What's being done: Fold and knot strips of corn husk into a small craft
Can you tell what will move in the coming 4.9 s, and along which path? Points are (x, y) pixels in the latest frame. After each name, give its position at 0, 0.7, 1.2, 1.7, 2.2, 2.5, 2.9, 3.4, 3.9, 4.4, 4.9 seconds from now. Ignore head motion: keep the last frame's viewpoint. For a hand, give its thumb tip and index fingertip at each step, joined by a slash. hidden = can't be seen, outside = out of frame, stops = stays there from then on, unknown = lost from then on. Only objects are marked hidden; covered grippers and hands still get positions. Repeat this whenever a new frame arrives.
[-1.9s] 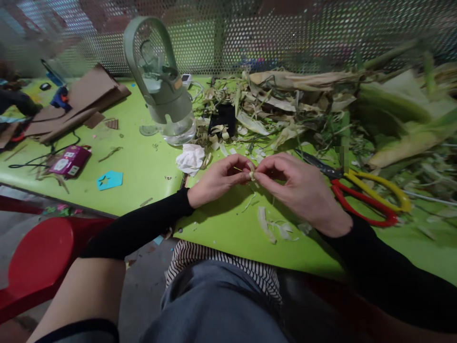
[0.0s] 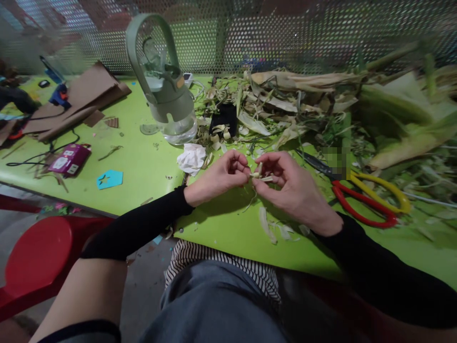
left hand: (248, 178)/(244, 165) (254, 176)/(249, 175) (256, 172)/(249, 176) (252, 168)/(245, 172) (263, 179)/(249, 179) (256, 171)/(247, 174) (251, 162)/(242, 166) (260, 177)/(250, 170) (270, 181)/(253, 171) (270, 186)/(248, 175) (264, 181)/(260, 188)
right hand: (249, 180)/(253, 163) (251, 176)/(259, 159) (254, 165)/(255, 171) (258, 164)/(262, 170) (261, 162)/(267, 171) (258, 159)/(265, 177) (264, 159)/(276, 181) (257, 165)/(267, 181) (252, 171)/(267, 189) (256, 173)/(280, 194) (252, 168)/(268, 182)

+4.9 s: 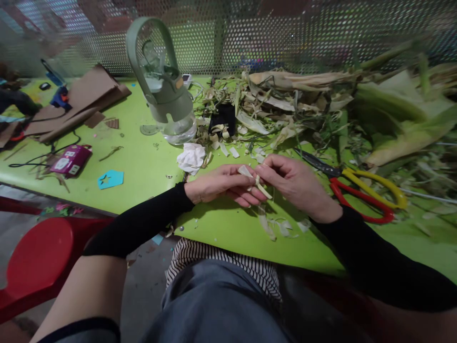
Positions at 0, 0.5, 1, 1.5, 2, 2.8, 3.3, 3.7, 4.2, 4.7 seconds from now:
small knotted corn husk craft: (256, 181) (247, 168) (251, 170) (249, 176) (248, 169) (243, 173) (249, 164) (253, 167) (249, 173) (249, 177)
left hand: (263, 178)/(259, 186) (248, 157)/(242, 162) (254, 163)/(252, 169) (256, 168)/(248, 179) (256, 171)/(255, 171) (250, 164)/(251, 170) (250, 164)/(253, 162) (249, 167)/(249, 167) (245, 175)/(257, 178) (249, 182)/(248, 182)
right hand: (251, 166)/(267, 180) (248, 170)/(257, 176) (251, 174)/(251, 178) (253, 184)/(265, 197) (253, 167)/(262, 175) (260, 163)/(276, 181) (249, 169)/(253, 172) (254, 169)/(259, 180) (251, 176)/(253, 186) (256, 179)/(262, 193)

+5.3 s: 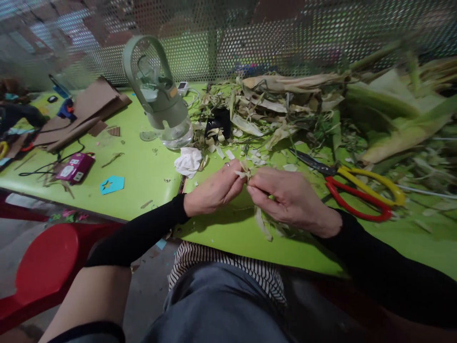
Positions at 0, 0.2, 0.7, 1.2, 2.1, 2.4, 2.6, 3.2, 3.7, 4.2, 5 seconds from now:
small knotted corn husk craft: (245, 174) (243, 170) (248, 179) (245, 174) (247, 173) (246, 177) (249, 174) (249, 163) (248, 176) (245, 184) (240, 166)
left hand: (245, 179)/(241, 185) (244, 174)/(238, 183) (249, 174)/(239, 194) (247, 180)/(241, 190) (247, 177)/(239, 186) (246, 182)/(246, 185) (248, 176)/(250, 181) (248, 173)/(250, 163) (254, 177)/(251, 179) (253, 178)/(243, 183) (245, 167)/(239, 164)
right hand: (249, 185)/(262, 201) (251, 177)/(261, 190) (252, 183)/(272, 199) (260, 167)/(265, 183) (251, 184)/(259, 202) (244, 194)/(255, 212) (240, 190)/(252, 207) (241, 170)/(250, 175) (246, 164)/(260, 182) (248, 171)/(261, 188) (241, 175)/(253, 183)

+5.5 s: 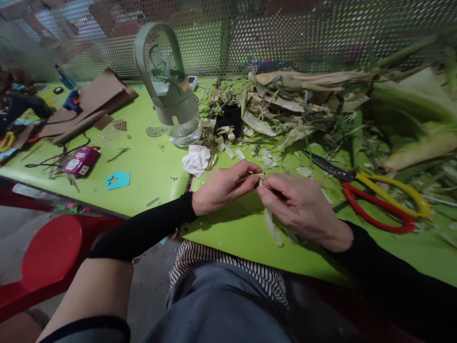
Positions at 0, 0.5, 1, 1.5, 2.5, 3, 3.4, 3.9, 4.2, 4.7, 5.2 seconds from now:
small knotted corn husk craft: (261, 177) (260, 168) (262, 180) (260, 186) (255, 172) (283, 158) (298, 153) (296, 157) (294, 164) (293, 163) (293, 169)
left hand: (259, 178)/(258, 176) (259, 162)/(258, 166) (266, 181)/(263, 179) (272, 195)/(254, 186) (248, 170)/(249, 172) (275, 160)/(272, 164) (289, 154)/(282, 158) (294, 158)/(288, 157) (309, 170)/(292, 169) (302, 170)/(294, 165) (292, 177)/(287, 172)
right hand: (259, 186)/(275, 202) (271, 159)/(274, 171) (262, 165)/(271, 180) (259, 173)/(279, 195) (258, 172)/(261, 179) (289, 159)/(284, 168) (307, 154)/(299, 164) (309, 159)/(300, 170) (303, 164)/(297, 174) (300, 167)/(299, 182) (304, 169)/(321, 187)

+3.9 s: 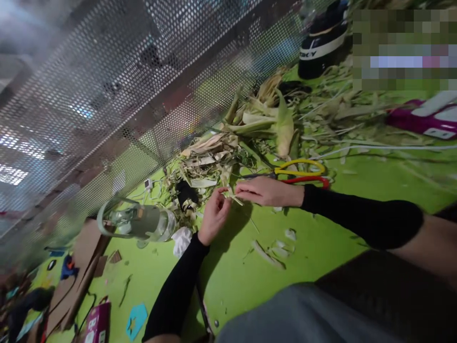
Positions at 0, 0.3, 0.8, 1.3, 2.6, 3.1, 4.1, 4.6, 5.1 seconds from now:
small knotted corn husk craft: (231, 193) (234, 199) (233, 198) (234, 205) (234, 198) (237, 202) (236, 200) stops
left hand: (231, 195)/(230, 193) (241, 200)/(238, 199) (239, 200)/(237, 196) (239, 209)/(235, 206) (238, 200)/(236, 208) (239, 201)/(233, 215) (237, 198)/(236, 212) (241, 201)/(235, 201) (236, 197)/(237, 199)
right hand: (235, 194)/(240, 199) (236, 196)/(242, 201) (236, 200)/(247, 206) (236, 204)/(254, 206) (234, 198)/(235, 199) (236, 205)/(240, 206) (232, 199)/(247, 201) (232, 199)/(255, 202) (231, 195)/(251, 205)

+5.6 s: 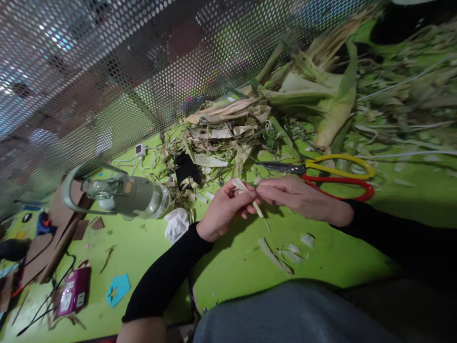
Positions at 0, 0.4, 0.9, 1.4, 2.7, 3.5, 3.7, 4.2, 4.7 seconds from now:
small knotted corn husk craft: (252, 196) (253, 195) (248, 180) (251, 181) (250, 187) (257, 183) (256, 181) (244, 188) (234, 195)
left hand: (263, 190)/(251, 191) (261, 190)/(253, 190) (247, 180)/(243, 179) (251, 187)/(245, 180) (247, 191)/(249, 187) (253, 185)/(255, 187) (259, 186)/(254, 187) (249, 194)/(239, 189) (231, 225)/(237, 229)
right hand: (254, 187)/(274, 202) (258, 180)/(278, 196) (249, 185)/(260, 185) (254, 183)/(256, 187) (254, 193)/(259, 193) (259, 173)/(272, 185) (257, 173)/(267, 183) (250, 198)/(238, 168) (237, 198)/(241, 192)

